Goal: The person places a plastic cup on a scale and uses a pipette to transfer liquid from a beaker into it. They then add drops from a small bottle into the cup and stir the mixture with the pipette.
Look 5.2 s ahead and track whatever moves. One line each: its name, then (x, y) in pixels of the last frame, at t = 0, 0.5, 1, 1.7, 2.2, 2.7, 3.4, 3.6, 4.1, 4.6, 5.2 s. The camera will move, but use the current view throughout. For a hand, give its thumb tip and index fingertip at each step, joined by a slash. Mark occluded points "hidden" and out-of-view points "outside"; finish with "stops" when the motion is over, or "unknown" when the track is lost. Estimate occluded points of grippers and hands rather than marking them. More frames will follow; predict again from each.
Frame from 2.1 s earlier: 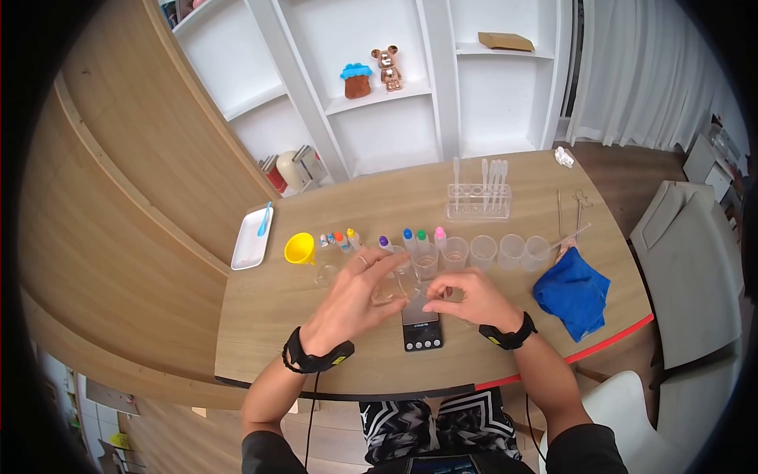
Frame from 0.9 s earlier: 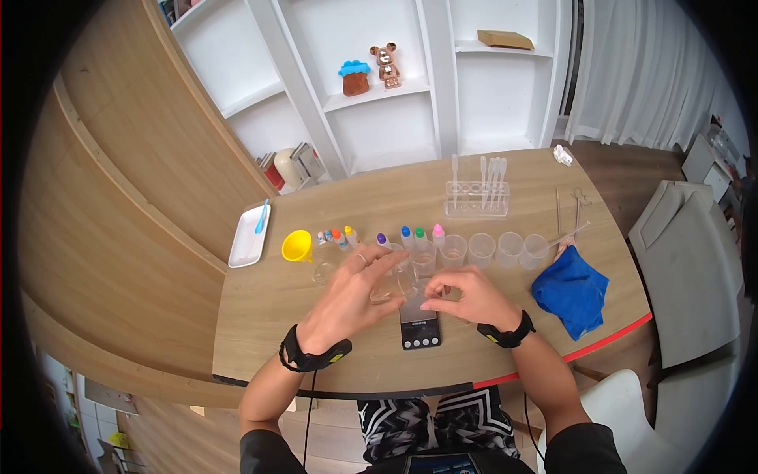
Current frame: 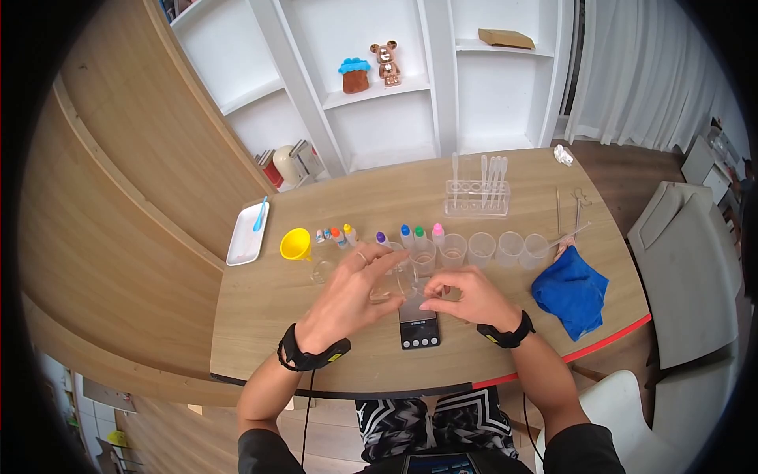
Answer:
small glass beaker: (393, 281) (392, 281) (349, 277) (347, 270) stops
clear test tube: (417, 289) (417, 290) (423, 292) (426, 290) (425, 305) (378, 292) (352, 289) (349, 287) (352, 284) hidden hidden
dropper bottle with purple collar: (383, 244) (383, 244) (383, 244) (383, 244) (383, 244) (383, 244) (380, 246) (382, 245) (376, 266) (385, 300) (382, 302)
purple bottle cap: (380, 237) (380, 237) (380, 237) (380, 237) (380, 237) (380, 237) (377, 240) (376, 243) (372, 255) (372, 270) (373, 288)
left hand: (398, 300)/(407, 251) (398, 299)/(405, 252) (360, 292)/(351, 262) (355, 283)/(342, 248) (429, 331)/(437, 305) (373, 303)/(380, 312) (356, 304)/(352, 308) (353, 304)/(350, 309) (357, 296)/(358, 291) (379, 311)/(383, 293) (381, 314)/(385, 299)
right hand: (425, 307)/(431, 294) (425, 306)/(430, 294) (426, 305)/(431, 294) (426, 302)/(433, 292) (427, 316)/(420, 306) (425, 299)/(418, 279) (372, 238)/(376, 229) (373, 238)/(376, 231) (360, 251)/(370, 244) (361, 288)/(378, 279) (377, 293)/(372, 280)

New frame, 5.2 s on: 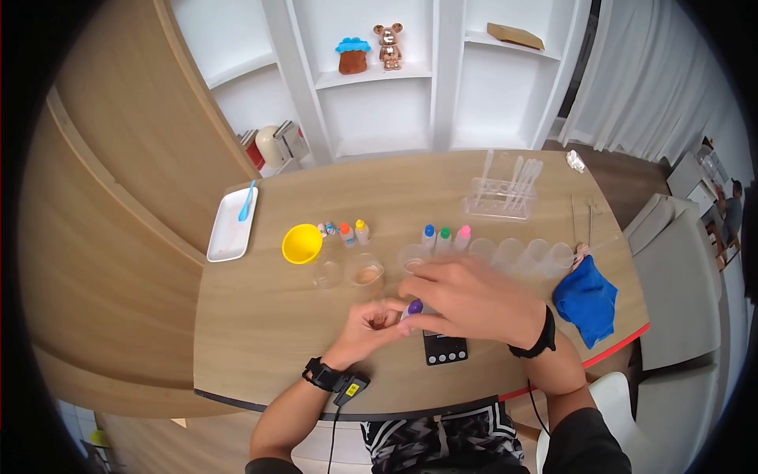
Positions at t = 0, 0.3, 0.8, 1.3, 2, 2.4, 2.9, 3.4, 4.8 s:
dropper bottle with purple collar: (410, 315) (409, 322) (410, 323) (410, 314) (409, 309) (406, 302) (428, 279) (429, 287) (416, 302)
purple bottle cap: (416, 307) (414, 315) (456, 303) (496, 289) hidden hidden (480, 319) stops
left hand: (409, 330)/(414, 312) (410, 331)/(414, 314) (407, 332)/(413, 318) (407, 328)/(415, 310) (402, 324)/(411, 306) (387, 317)/(404, 308) (382, 315)/(402, 336) (389, 316)/(394, 339) (401, 320)/(408, 305)
right hand: (423, 313)/(417, 297) (424, 318)/(419, 306) (431, 317)/(409, 309) (499, 296)/(494, 289) (450, 321)/(449, 302) (394, 324)/(388, 293) (421, 300)/(407, 272) (427, 299)/(410, 279) (460, 312)/(452, 289)

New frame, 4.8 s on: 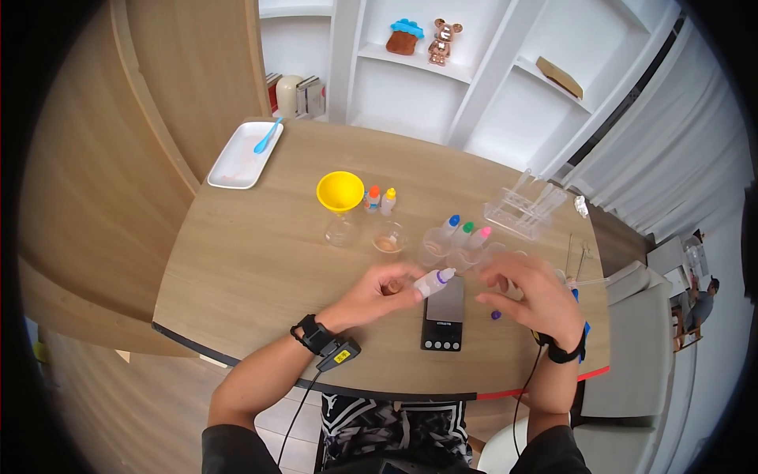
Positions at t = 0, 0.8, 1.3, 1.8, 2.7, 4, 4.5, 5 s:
dropper bottle with purple collar: (431, 283) (432, 290) (430, 292) (430, 294) (428, 293) (429, 292) (437, 211) (431, 225)
purple bottle cap: (496, 314) (500, 287) (449, 285) (452, 285) (446, 283) (447, 280) (445, 201) (435, 217)
left hand: (423, 296)/(430, 283) (423, 298)/(432, 291) (423, 299)/(430, 294) (421, 300)/(431, 295) (421, 299)/(433, 292) (424, 301)/(434, 291) (404, 278)/(394, 300) (403, 286)/(395, 304)
right hand: (487, 300)/(485, 277) (497, 296)/(495, 280) (454, 289)/(451, 277) (457, 293)/(453, 279) (452, 282)/(462, 276) (446, 285)/(449, 278) (451, 206)/(447, 198) (442, 219)/(435, 210)

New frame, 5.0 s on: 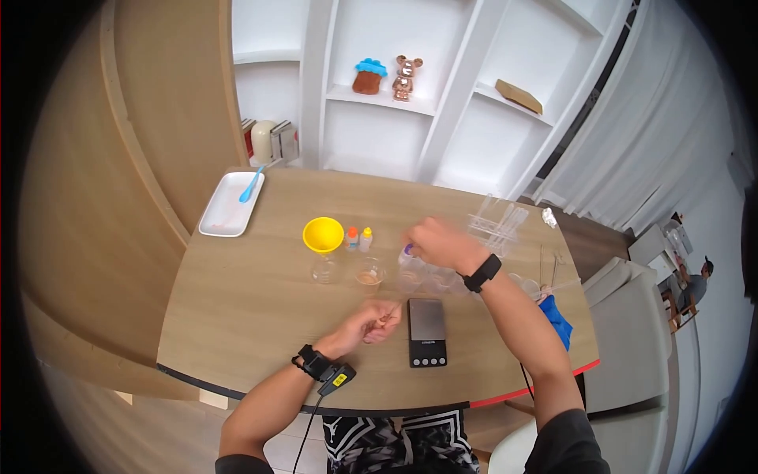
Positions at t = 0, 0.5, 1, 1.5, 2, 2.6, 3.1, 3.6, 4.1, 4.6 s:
glass stirring rod: (559, 288) (559, 288) (552, 291) (583, 267) (462, 278) (405, 312) hidden hidden hidden hidden
left hand: (386, 311)/(381, 328) (388, 314)/(382, 328) (386, 314)/(386, 327) (390, 313)/(397, 324) (386, 318)/(401, 327) (390, 318)/(405, 331) (397, 318)/(406, 334) (397, 316)/(404, 333) (396, 318)/(405, 333) (394, 320)/(413, 327)
right hand: (415, 250)/(408, 243) (598, 240)/(600, 238) (576, 278)/(570, 281) (631, 248)/(620, 253) (513, 251)/(510, 254) (420, 301)/(437, 296) (423, 313)/(443, 305) (422, 308)/(443, 308) stops

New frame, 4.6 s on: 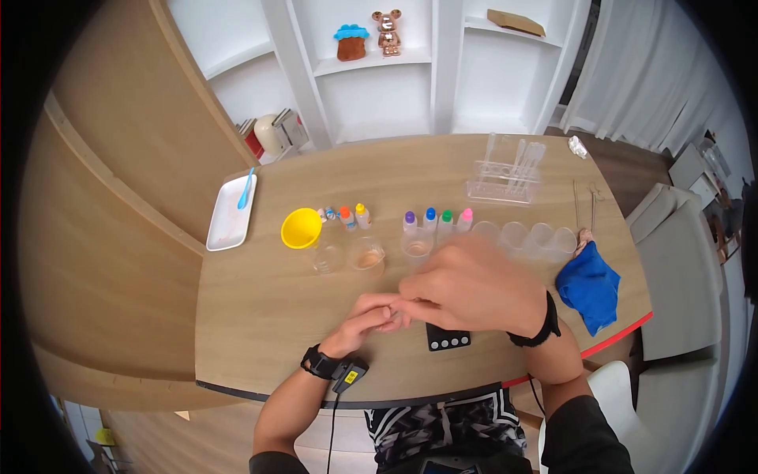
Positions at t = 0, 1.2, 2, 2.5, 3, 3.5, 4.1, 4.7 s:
clear test tube: hidden (391, 304) (403, 294) (400, 297) (403, 295) (403, 296) (397, 310) (430, 316)
glass stirring rod: hidden (397, 296) (625, 212) (585, 239) (588, 248) (604, 251) stops
left hand: (387, 311)/(418, 311) (385, 310)/(409, 312) (389, 305)/(403, 322) (387, 306)/(400, 321) (387, 307)/(400, 321) (387, 307)/(400, 322) (393, 315)/(409, 324) (396, 316)/(410, 309)
right hand: (411, 303)/(438, 298) (400, 288)/(417, 280) (673, 204)/(665, 207) (615, 224)/(610, 233) (621, 230)/(619, 232) (574, 259)/(576, 247) (399, 323)/(392, 309) (442, 311)/(436, 298)

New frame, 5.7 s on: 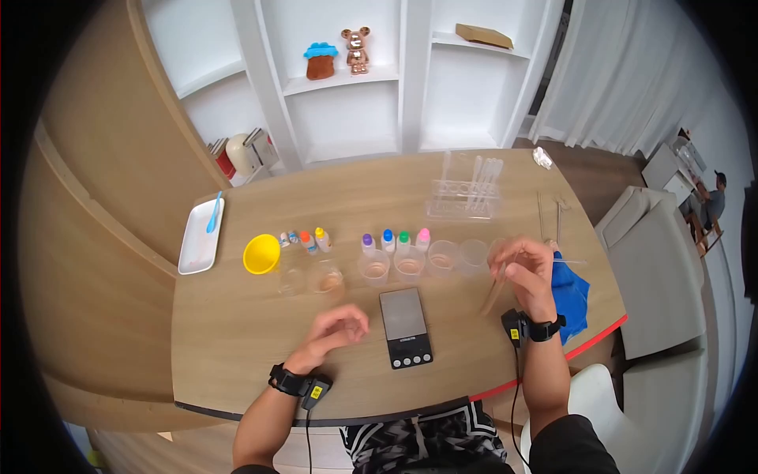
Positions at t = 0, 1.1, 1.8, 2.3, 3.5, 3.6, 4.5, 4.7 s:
clear test tube: (494, 293) (525, 285) (530, 289) (496, 300) (374, 306) (374, 306) (383, 306) (384, 307)
clear plastic cup: (473, 255) (472, 251) (427, 310) (411, 310) stops
left hand: (354, 338)/(364, 330) (479, 268)/(482, 241) (421, 321)/(435, 289) (411, 324)/(419, 288) (354, 319)/(354, 305) (353, 319)/(352, 302) (353, 313)/(356, 300) (355, 316)/(359, 297)
right hand: (501, 270)/(500, 260) (521, 260)/(517, 256) (528, 262)/(522, 258) (496, 292)/(489, 279) (474, 289)/(465, 293) stops

